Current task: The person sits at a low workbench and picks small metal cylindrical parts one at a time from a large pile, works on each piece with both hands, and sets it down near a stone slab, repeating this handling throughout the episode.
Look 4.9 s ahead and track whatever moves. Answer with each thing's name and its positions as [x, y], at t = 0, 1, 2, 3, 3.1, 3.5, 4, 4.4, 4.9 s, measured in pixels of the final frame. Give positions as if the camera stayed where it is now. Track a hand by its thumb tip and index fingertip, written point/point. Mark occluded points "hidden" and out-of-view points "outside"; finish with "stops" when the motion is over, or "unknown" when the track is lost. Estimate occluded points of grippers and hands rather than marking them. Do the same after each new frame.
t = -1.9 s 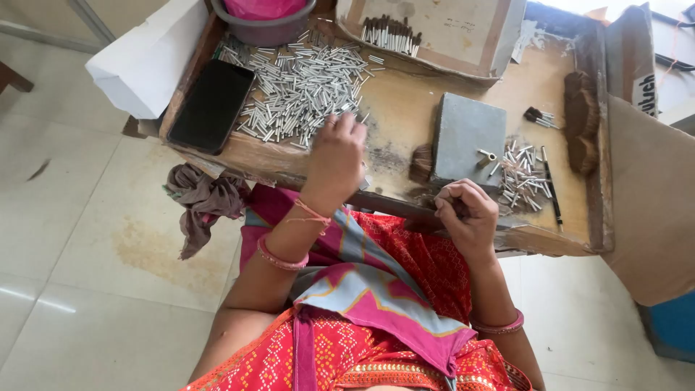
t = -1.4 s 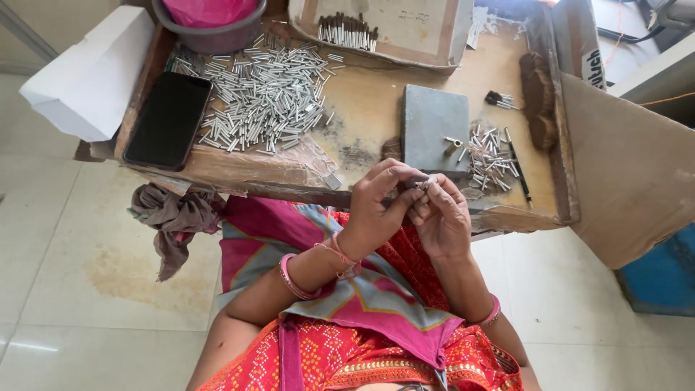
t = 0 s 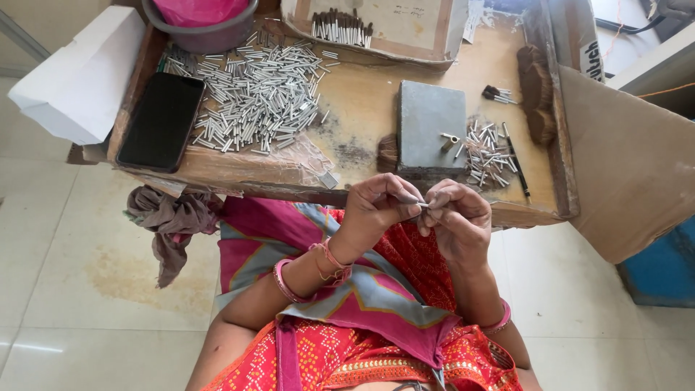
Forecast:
tuft of brown bristles: hidden hidden hidden hidden hidden hidden [392, 153] [416, 185] [411, 177]
left hand: [416, 207]/[409, 202] [411, 200]/[408, 197] [422, 206]/[416, 205] [406, 140]/[400, 134] [396, 124]/[399, 124] [376, 149]/[381, 138] [380, 155]/[378, 150] [409, 185]/[414, 173] [405, 175]/[405, 179]
right hand: [443, 209]/[438, 205] [431, 207]/[438, 187] [432, 208]/[437, 198] [432, 156]/[432, 154] [404, 163]/[403, 157] [390, 158]/[390, 149] [403, 146]/[405, 141] [423, 183]/[416, 179] [414, 183]/[417, 175]

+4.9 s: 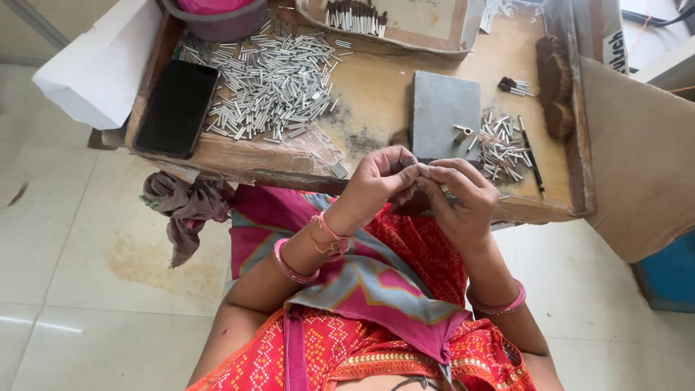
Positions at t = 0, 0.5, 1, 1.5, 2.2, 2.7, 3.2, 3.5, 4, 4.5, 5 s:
small metal tube: hidden hidden [427, 169] [430, 177] [434, 188] [432, 190] [430, 192] [429, 187] [436, 189] [435, 187] [442, 193]
left hand: [415, 168]/[415, 172] [332, 101]/[332, 97] [413, 172]/[421, 165] [425, 191]/[433, 172] [430, 190]/[421, 186] [427, 191]/[418, 187] [426, 194]/[415, 189] [424, 192]/[417, 188] [428, 188]/[423, 189] [431, 191]/[425, 187] [437, 191]/[429, 198]
right hand: [424, 176]/[428, 169] [421, 176]/[420, 173] [442, 171]/[436, 169] [441, 180]/[434, 177] [456, 191]/[452, 185] [452, 194]/[449, 188] [439, 194]/[440, 189] [436, 193]/[438, 184] [443, 193]/[445, 177] [442, 192]/[448, 181] [446, 197]/[454, 188]

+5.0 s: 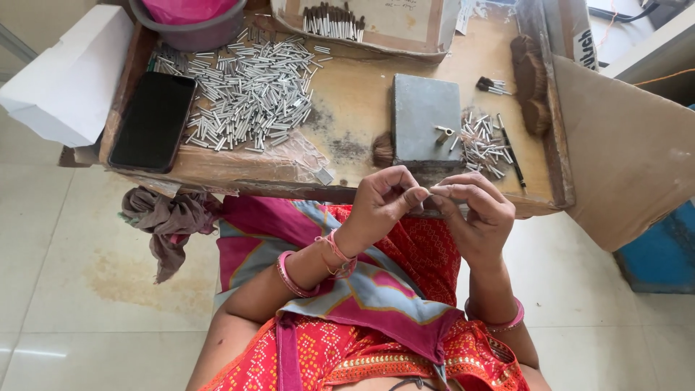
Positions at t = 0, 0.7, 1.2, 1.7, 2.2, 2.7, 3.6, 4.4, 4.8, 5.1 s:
tuft of brown bristles: hidden hidden hidden hidden hidden [389, 145] [408, 172] [414, 175] hidden hidden
left hand: [423, 191]/[416, 198] [419, 182]/[412, 188] [424, 189]/[401, 134] [379, 112]/[392, 104] [372, 139]/[373, 132] [376, 152]/[376, 143] [404, 170]/[400, 174] [325, 110]/[325, 103] [411, 174]/[419, 167] [414, 190]/[422, 177]
right hand: [432, 196]/[439, 187] [430, 188]/[430, 177] [467, 146]/[478, 134] [403, 161]/[401, 155] [385, 152]/[385, 145] [401, 140]/[403, 136] [410, 180]/[413, 169] [410, 178]/[412, 174] [437, 170]/[432, 170] [433, 178]/[430, 182]

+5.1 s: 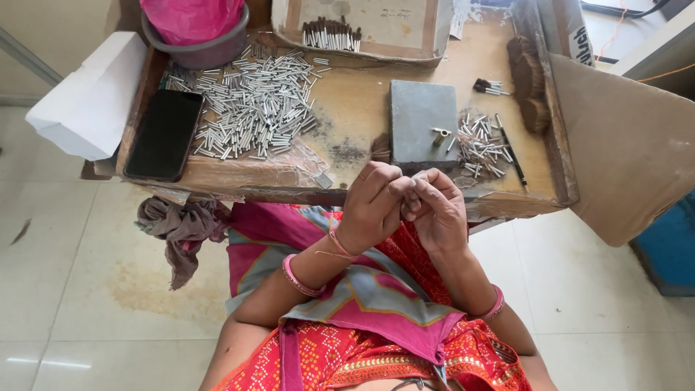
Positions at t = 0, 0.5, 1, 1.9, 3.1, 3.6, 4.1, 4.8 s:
small metal tube: [412, 176] [409, 184] [419, 192] [423, 199] [419, 202] [404, 170] hidden hidden
left hand: [404, 191]/[410, 179] [407, 198]/[414, 194] [415, 196]/[406, 192] [417, 202]/[410, 197] [412, 200]/[409, 206] [401, 174]/[395, 178] [408, 189]/[378, 135] [343, 109]/[366, 111]
right hand: [425, 180]/[422, 185] [434, 196]/[428, 191] [437, 195]/[436, 189] [437, 201]/[434, 194] [420, 205]/[429, 192] [405, 188]/[410, 167] [457, 132]/[470, 117] [376, 156]/[374, 145]

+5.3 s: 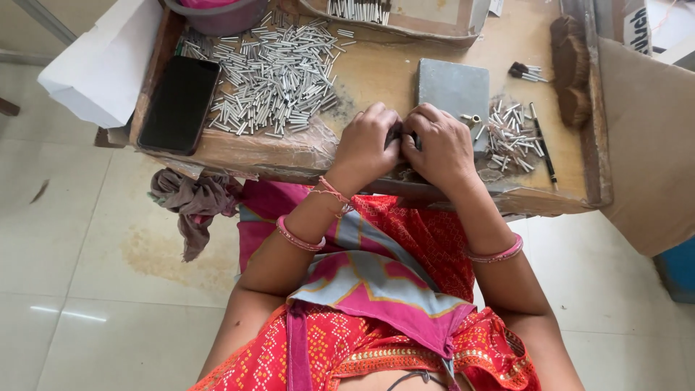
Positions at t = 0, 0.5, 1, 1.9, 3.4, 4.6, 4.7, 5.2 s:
tuft of brown bristles: hidden [431, 152] [424, 158] [434, 169] hidden hidden hidden hidden
left hand: [397, 139]/[396, 125] [415, 159]/[421, 124] [420, 161]/[418, 162] [338, 109]/[337, 99] [437, 190]/[429, 184] [437, 188]/[433, 189] stops
right hand: [407, 137]/[409, 130] [441, 149]/[435, 148] [422, 171]/[431, 152] [438, 165]/[438, 160] [468, 191]/[467, 187] [451, 196]/[461, 175] [456, 194]/[462, 181] [453, 192]/[459, 182]

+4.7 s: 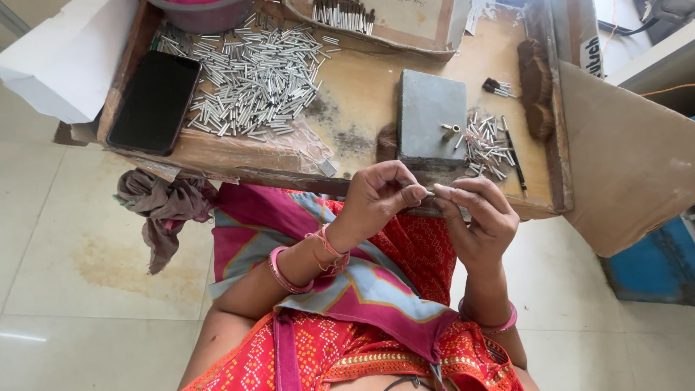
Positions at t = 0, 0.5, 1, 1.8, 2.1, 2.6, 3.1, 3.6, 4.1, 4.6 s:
tuft of brown bristles: hidden hidden hidden hidden hidden hidden [438, 173] [402, 173] hidden hidden
left hand: [420, 191]/[414, 193] [422, 194]/[415, 191] [424, 193]/[416, 193] [424, 193]/[426, 185] [422, 190]/[425, 186] [432, 190]/[436, 191] [429, 174]/[432, 169] [354, 168]/[357, 162] [371, 191]/[371, 179] [354, 165]/[365, 133]
right hand: [437, 196]/[443, 184] [433, 195]/[440, 185] [430, 198]/[438, 188] [431, 198]/[451, 179] [436, 191]/[443, 181] [444, 185]/[450, 181] [448, 183]/[456, 160] [408, 173]/[412, 171] [403, 169]/[403, 152] [396, 164]/[402, 145]

